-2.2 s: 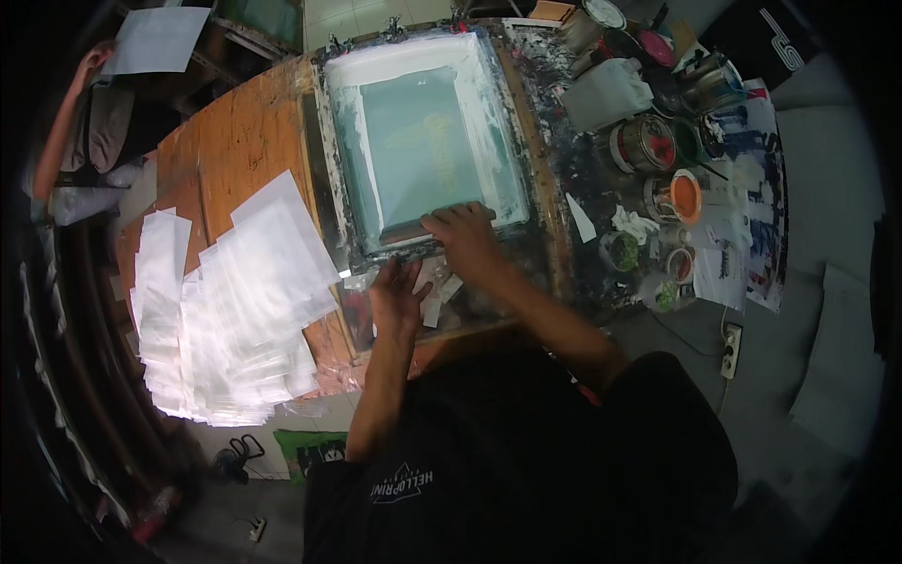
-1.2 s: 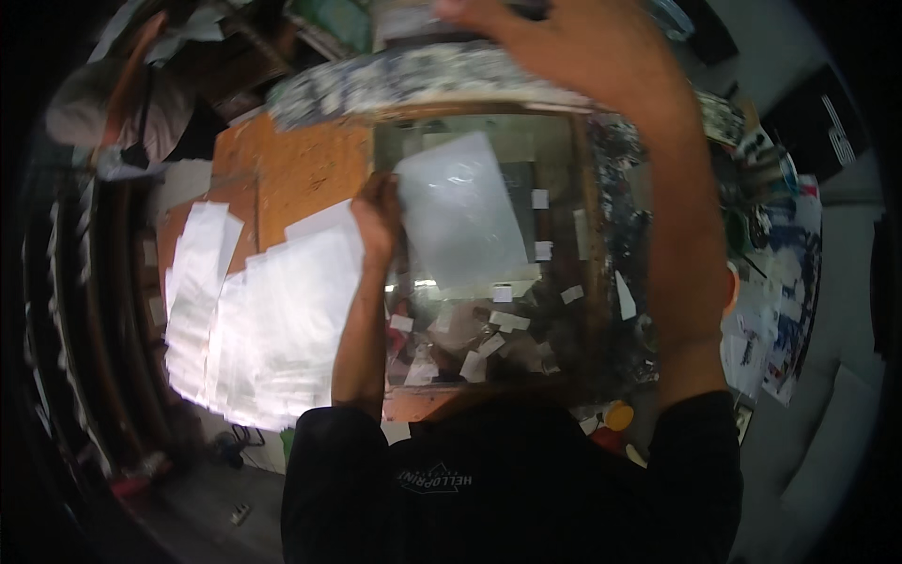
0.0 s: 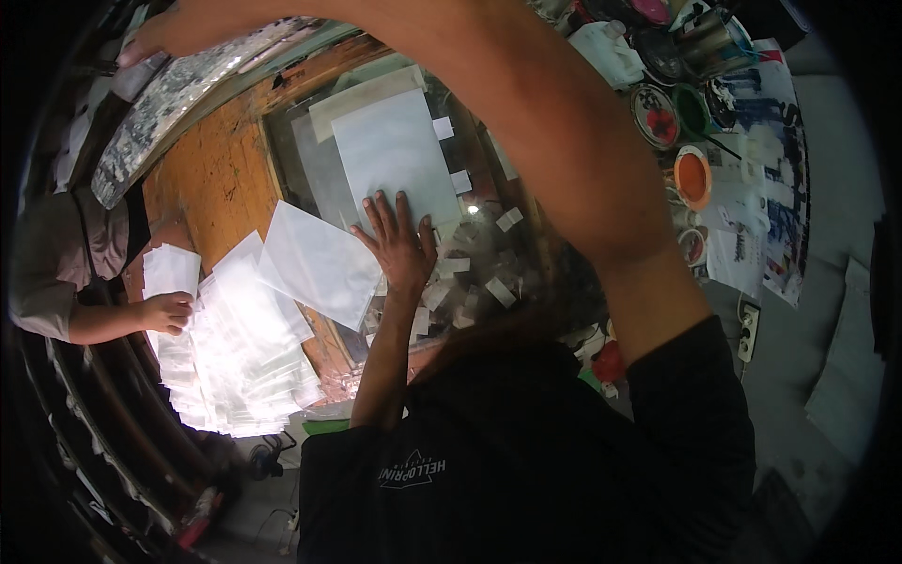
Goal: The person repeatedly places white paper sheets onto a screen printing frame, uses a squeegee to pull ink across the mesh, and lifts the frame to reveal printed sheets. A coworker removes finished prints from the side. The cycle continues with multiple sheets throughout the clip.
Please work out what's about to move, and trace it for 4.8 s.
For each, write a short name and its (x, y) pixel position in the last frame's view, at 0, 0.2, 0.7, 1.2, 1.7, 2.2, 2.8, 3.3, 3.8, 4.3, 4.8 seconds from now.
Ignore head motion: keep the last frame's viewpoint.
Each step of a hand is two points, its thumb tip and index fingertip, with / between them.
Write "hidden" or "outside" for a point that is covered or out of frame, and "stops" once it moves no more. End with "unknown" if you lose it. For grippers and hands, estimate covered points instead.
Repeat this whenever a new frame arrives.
screen printing frame: (240, 73) (239, 75) (371, 140) (388, 145) (388, 145) (379, 146) (262, 75) (242, 52) (248, 58) (250, 62) (332, 105)
squeegee: (152, 63) (144, 72) (356, 212) (400, 210) (368, 106) (404, 223) (187, 55) (179, 51) (170, 48) (162, 45) (260, 90)
white sheet: (395, 166) (393, 172) hidden hidden hidden hidden (392, 170) (203, 273) (114, 187) stops
white sheet: (321, 265) (321, 265) (321, 265) (321, 265) (321, 265) (321, 265) (321, 265) (321, 265) (371, 160) (397, 162) (389, 176)
left hand: (425, 220)/(400, 196) (423, 225)/(391, 199) (354, 293)/(340, 250) (368, 266)/(394, 268) (372, 271)/(391, 267) (360, 280)/(375, 278) (332, 137)/(321, 131) (206, 313)/(186, 325) (433, 184)/(415, 153) (421, 218)/(393, 194) (409, 236)/(381, 209)
right hand: (168, 16)/outside (179, 32)/(238, 6) (331, 231)/(347, 185) (411, 212)/(376, 189) (379, 102)/(349, 86) (406, 237)/(376, 209) (179, 34)/(233, 7) (189, 2)/outside (204, 2)/outside outside (229, 129)/(247, 63)

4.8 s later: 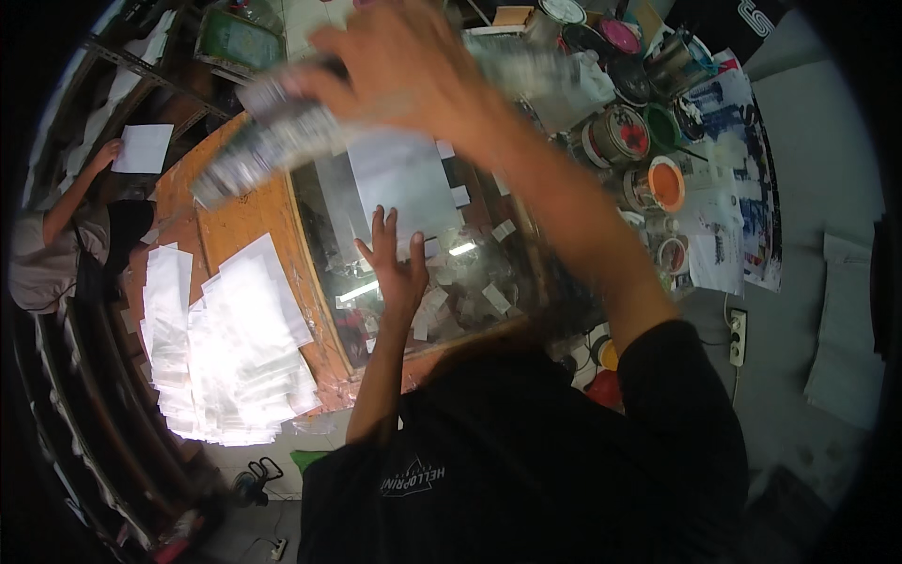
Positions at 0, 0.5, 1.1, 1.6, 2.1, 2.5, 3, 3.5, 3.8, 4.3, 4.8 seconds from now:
screen printing frame: (374, 106) (404, 164) (404, 164) (404, 155) (368, 98) (308, 58) (339, 44) (304, 60) (297, 72) (406, 160) (399, 158)
squeegee: (331, 73) (398, 88) (412, 205) (411, 227) (305, 50) (294, 42) (281, 33) (268, 24) (261, 39) (416, 216) (413, 209)
white sheet: (403, 186) hidden hidden hidden (408, 188) (260, 231) (184, 243) stops
white sheet: (268, 296) (268, 296) (268, 296) (268, 296) (268, 296) (268, 296) (339, 212) (412, 170) (410, 180) hidden hidden
left hand: (418, 239)/(394, 212) (388, 274)/(397, 271) (385, 285)/(395, 275) (368, 283)/(374, 278) (352, 155)/(347, 148) (209, 260)/(209, 258) (370, 245)/(343, 223) (433, 222)/(406, 197) (430, 231)/(406, 206) (365, 280)/(378, 262) (379, 274)/(392, 269)
right hand: (303, 96)/(322, 52) (402, 93)/(389, 86) (422, 215)/(399, 204) (403, 244)/(397, 217) (306, 43)/(356, 48) (271, 13)/(329, 0) (295, 16)/outside outside/(336, 1) (314, 17)/(344, 21) (403, 228)/(396, 197) (418, 214)/(389, 191)

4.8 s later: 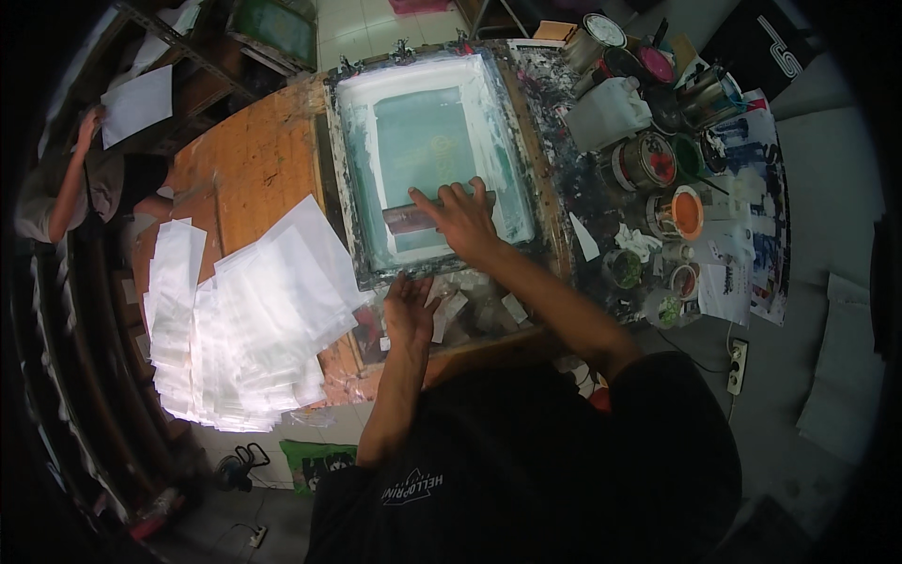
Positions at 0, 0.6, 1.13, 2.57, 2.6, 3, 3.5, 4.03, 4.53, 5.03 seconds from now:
screen printing frame: (428, 159) (428, 159) (438, 135) (352, 48) (361, 41) (369, 42) (437, 138) (427, 166) (427, 166) (437, 156)
squeegee: (438, 213) (421, 120) (446, 186) hidden hidden outside (429, 165) (420, 109) (446, 233) (444, 220)
white sheet: (303, 262) (303, 262) (303, 262) (432, 170) (433, 170) (432, 184) hidden hidden hidden hidden
left hand: (398, 276)/(410, 271) (394, 277)/(412, 278) (371, 261)/(376, 246) (462, 217)/(447, 187) (473, 216)/(459, 185) (451, 238)/(436, 213) (419, 261)/(389, 230) (407, 283)/(419, 280) (405, 279)/(416, 273) (387, 275)/(395, 265)
right hand: (442, 218)/(416, 192) (426, 122)/(403, 105) (407, 215)/(407, 155) outside outside outside (399, 170)/(412, 121) (423, 111)/(414, 106) (453, 242)/(435, 227) (421, 237)/(430, 206)

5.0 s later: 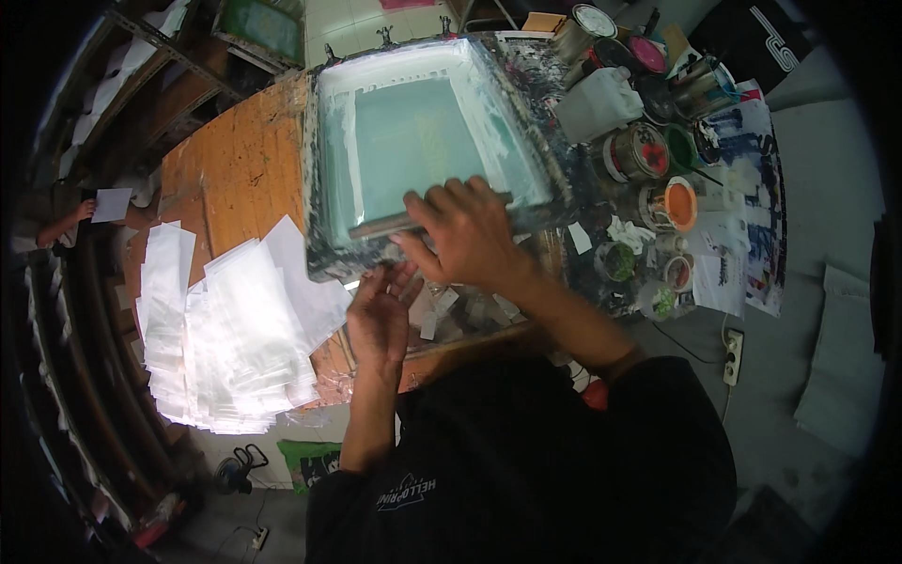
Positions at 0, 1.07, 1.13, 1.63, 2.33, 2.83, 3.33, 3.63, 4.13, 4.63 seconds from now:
screen printing frame: (423, 149) (369, 33) (368, 32) (330, 50) (347, 49) (420, 158) (416, 155) (416, 155) (420, 150) (398, 85)
squeegee: (430, 216) outside outside (291, 12) (300, 9) (433, 213) (427, 205) (407, 107) (438, 221) (364, 38)
white sheet: (299, 282) (299, 282) (302, 286) (413, 165) (423, 178) hidden hidden hidden hidden (416, 182)
left hand: (375, 272)/(382, 262) (250, 310)/(219, 317) (297, 311)/(268, 304) (449, 201)/(424, 174) (447, 228)/(425, 204) (386, 269)/(397, 266) (387, 267)/(402, 277) (388, 267)/(403, 273) (383, 275)/(396, 274) (342, 137)/(344, 135)
right hand: (407, 233)/(415, 201) outside outside outside outside (435, 221)/(417, 190) (431, 204)/(405, 183) (412, 111)/(390, 90) (437, 231)/(409, 202) (339, 52)/(381, 35)

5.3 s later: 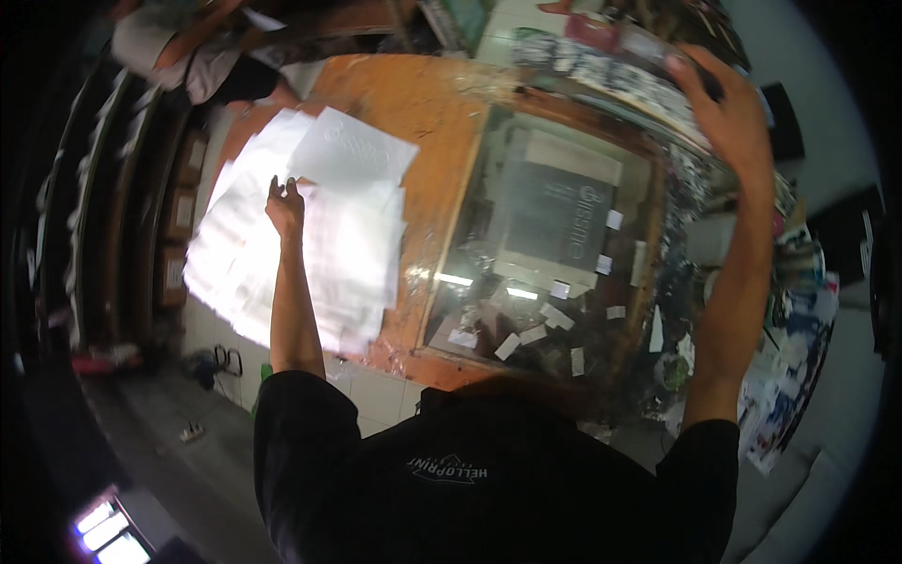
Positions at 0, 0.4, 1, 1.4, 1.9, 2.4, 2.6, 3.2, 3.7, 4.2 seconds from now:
screen printing frame: (627, 85) (616, 98) (625, 111) (625, 96) (625, 105) (565, 201) (565, 201) (565, 201) (592, 202) (602, 147)
squeegee: (676, 63) (674, 53) (658, 52) (644, 51) (642, 65) (585, 198) (591, 139) (557, 268) (591, 263) (643, 98)
white sheet: (352, 152) outside outside outside outside outside outside outside outside hidden
white sheet: (352, 251) (393, 230) (543, 204) (577, 214) (585, 228) hidden hidden hidden hidden (597, 221)
left hand: (290, 186)/(279, 183) (386, 265)/(351, 251) (559, 252)/(553, 220) (559, 262)/(554, 231) (557, 277)/(556, 246) (502, 285)/(506, 287) (505, 287)/(510, 290) (497, 287)/(506, 286) (508, 275)/(520, 271) (531, 158)/(533, 148)
right hand: (661, 61)/(673, 47) (669, 58)/(680, 45) (661, 73)/(669, 70) (676, 61)/(675, 77) (654, 86)/(657, 85) (585, 204)/(582, 186) (590, 150)/(582, 138) (558, 280)/(550, 259) (569, 263)/(584, 238) (638, 86)/(666, 113)

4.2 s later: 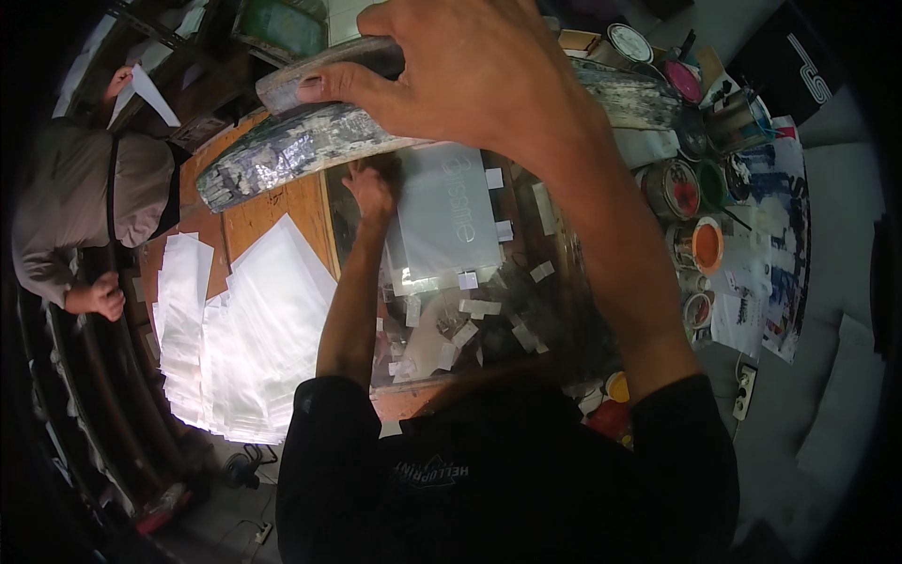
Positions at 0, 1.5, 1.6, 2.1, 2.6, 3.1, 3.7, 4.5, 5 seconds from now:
screen printing frame: (416, 124) (356, 80) (342, 88) (444, 177) (438, 182) (438, 182) (438, 188) (388, 78) (350, 65)
squeegee: (366, 68) (314, 49) (305, 64) (438, 246) (452, 252) (430, 140) (456, 263) (311, 33) outside
white sheet: (445, 211) (160, 122) (160, 122) (160, 122) (160, 122) (160, 122) (160, 122) (160, 122) hidden
white sheet: (286, 276) (453, 198) (449, 205) hidden hidden hidden hidden (426, 202) (213, 262)
white sheet: hidden (293, 280) (293, 280) (293, 280) (293, 280) (293, 280) (293, 280) (293, 280) (317, 275)
left hand: (383, 160)/(381, 148) (464, 254)/(442, 227) (464, 259)/(443, 231) (399, 310)/(393, 277) (406, 300)/(420, 296) (407, 300)/(418, 298) (400, 310)/(412, 310) (349, 180)/(350, 176) (351, 297)/(327, 278)
right hand: (343, 63)/(418, 57) (341, 27)/(394, 39) (340, 34)/(394, 48) (401, 250)/(422, 215) (455, 255)/(426, 226) (432, 146)/(409, 117) (443, 275)/(423, 240) (339, 21)/(378, 17) (333, 16)/outside

